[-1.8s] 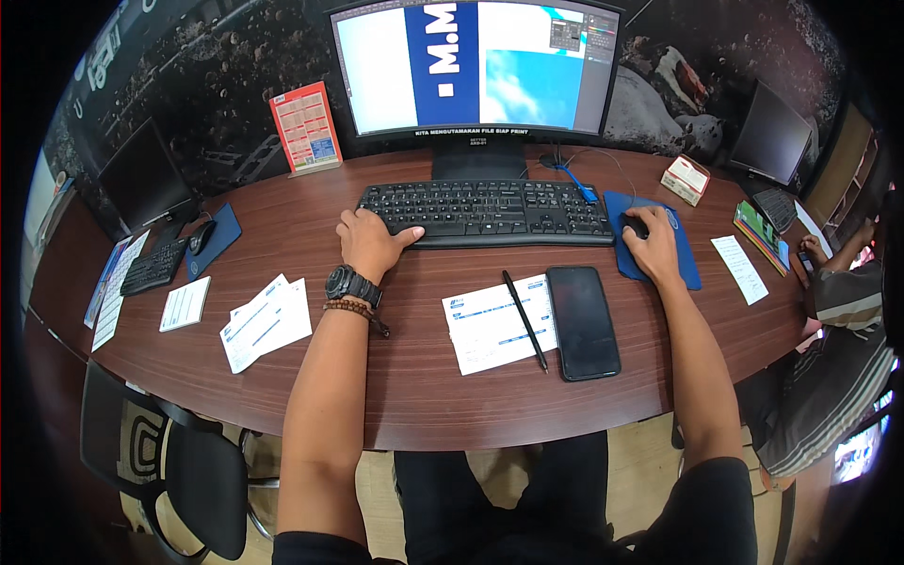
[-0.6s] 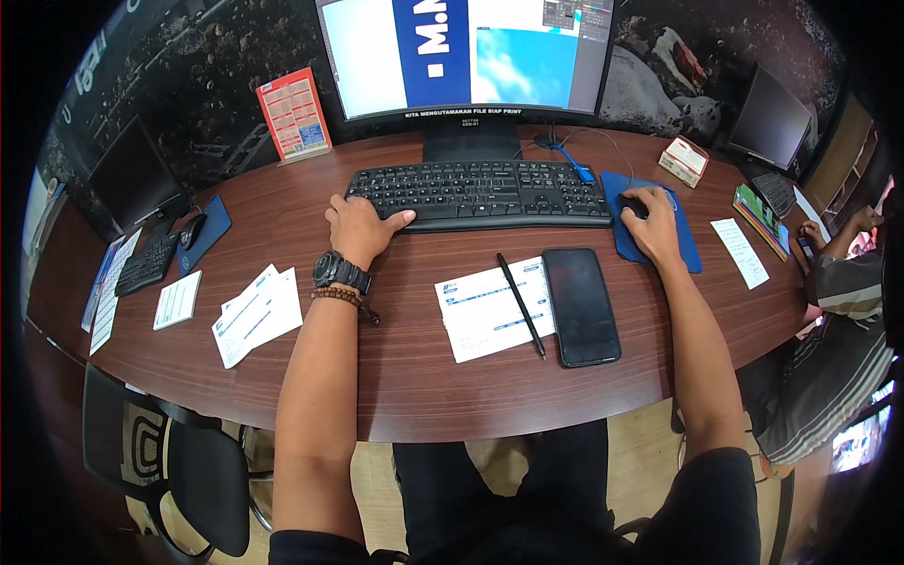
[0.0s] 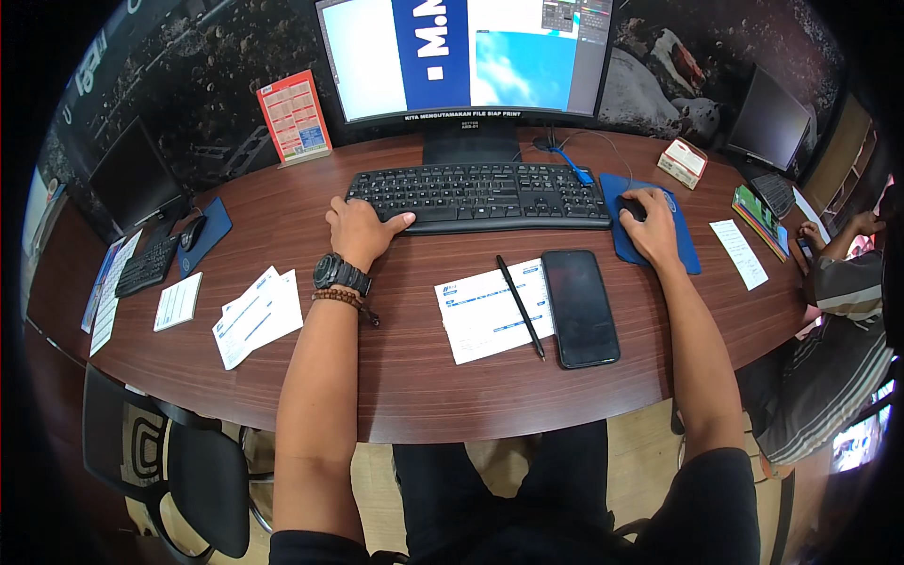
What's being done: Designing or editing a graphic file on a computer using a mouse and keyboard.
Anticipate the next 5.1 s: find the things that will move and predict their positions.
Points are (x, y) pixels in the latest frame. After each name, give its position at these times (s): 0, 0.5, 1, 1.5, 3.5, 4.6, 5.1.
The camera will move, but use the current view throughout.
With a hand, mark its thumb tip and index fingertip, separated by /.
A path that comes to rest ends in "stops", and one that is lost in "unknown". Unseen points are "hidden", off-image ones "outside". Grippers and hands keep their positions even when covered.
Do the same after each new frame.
left hand: (412, 221)/(364, 223) (413, 214)/(366, 203) (418, 210)/(376, 195) (399, 213)/(370, 195) (418, 220)/(364, 206) (414, 222)/(357, 215) (415, 221)/(359, 217)
right hand: (627, 212)/(629, 196) (615, 215)/(611, 209) (625, 210)/(627, 195) (624, 210)/(626, 195) unknown

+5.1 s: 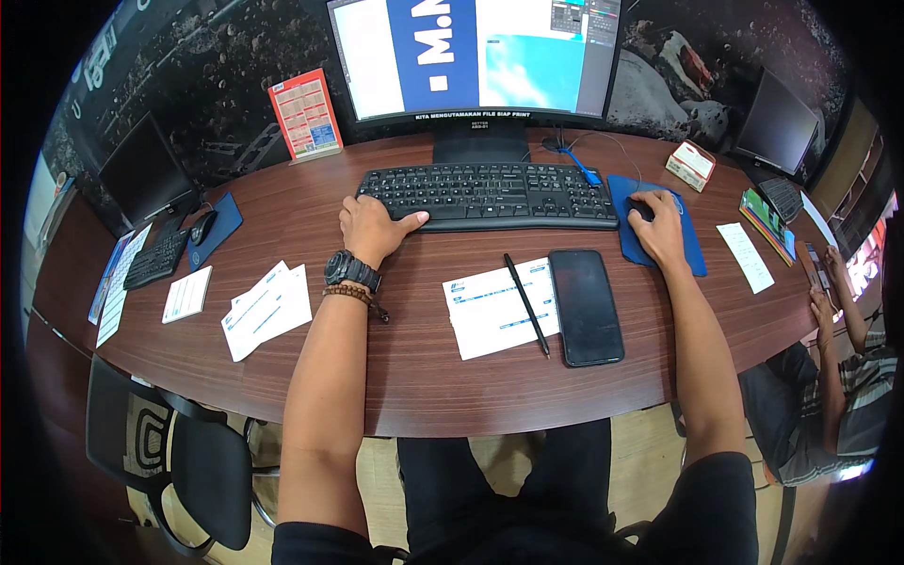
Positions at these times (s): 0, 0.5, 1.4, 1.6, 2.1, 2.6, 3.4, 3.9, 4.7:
left hand: (425, 219)/(369, 214) (425, 218)/(369, 213) (423, 220)/(387, 197) (424, 220)/(368, 206) (424, 220)/(375, 217) (424, 221)/(375, 218) (424, 220)/(376, 219) (427, 218)/(382, 206) (430, 214)/(400, 197)
right hand: (636, 212)/(637, 197) (632, 213)/(626, 199) (635, 213)/(636, 197) (635, 213)/(636, 197) (634, 213)/(636, 197) (634, 213)/(636, 196) (633, 212)/(636, 196) (537, 197)/(532, 182) (627, 200)/(627, 184)

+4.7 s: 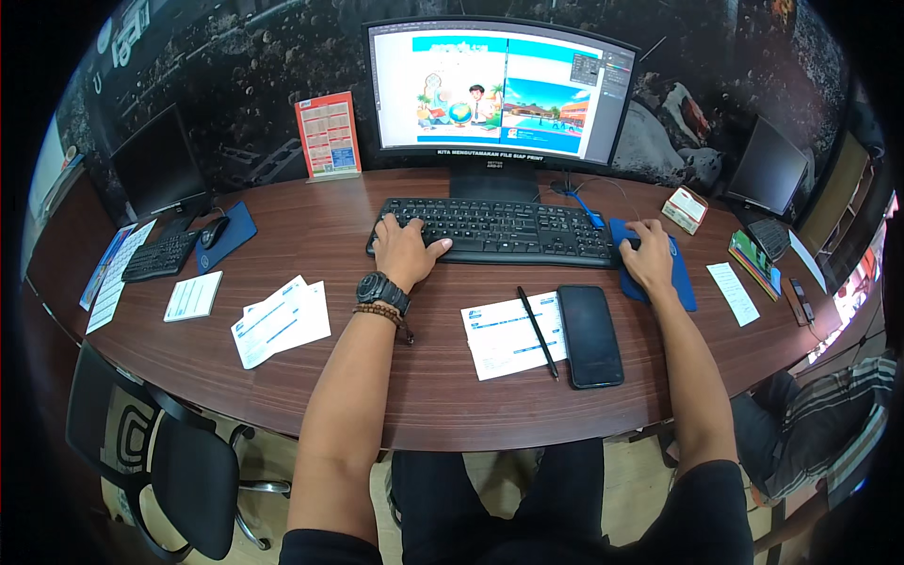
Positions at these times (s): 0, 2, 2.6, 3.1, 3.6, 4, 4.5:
left hand: (449, 244)/(419, 226) (433, 241)/(406, 219) (433, 242)/(403, 215) (472, 254)/(464, 238) (442, 242)/(411, 216) (440, 238)/(403, 216) (450, 247)/(422, 219)

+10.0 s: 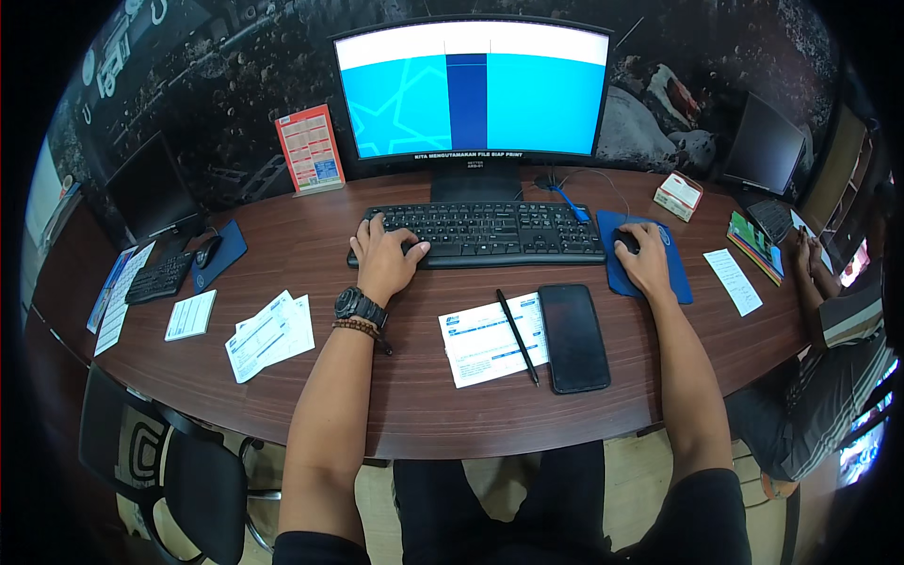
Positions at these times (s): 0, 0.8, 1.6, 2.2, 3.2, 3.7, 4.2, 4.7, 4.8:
left hand: (426, 249)/(410, 239) (419, 252)/(368, 246) (421, 253)/(370, 249) (425, 247)/(392, 234) (431, 253)/(388, 228) (430, 252)/(388, 230) (437, 253)/(426, 229) (447, 256)/(439, 234) (435, 247)/(418, 225)
right hand: (621, 245)/(625, 228) (621, 244)/(625, 228) (621, 243)/(625, 228) (620, 244)/(625, 228) (473, 223)/(477, 213) (621, 240)/(626, 226) (624, 245)/(629, 229) stops

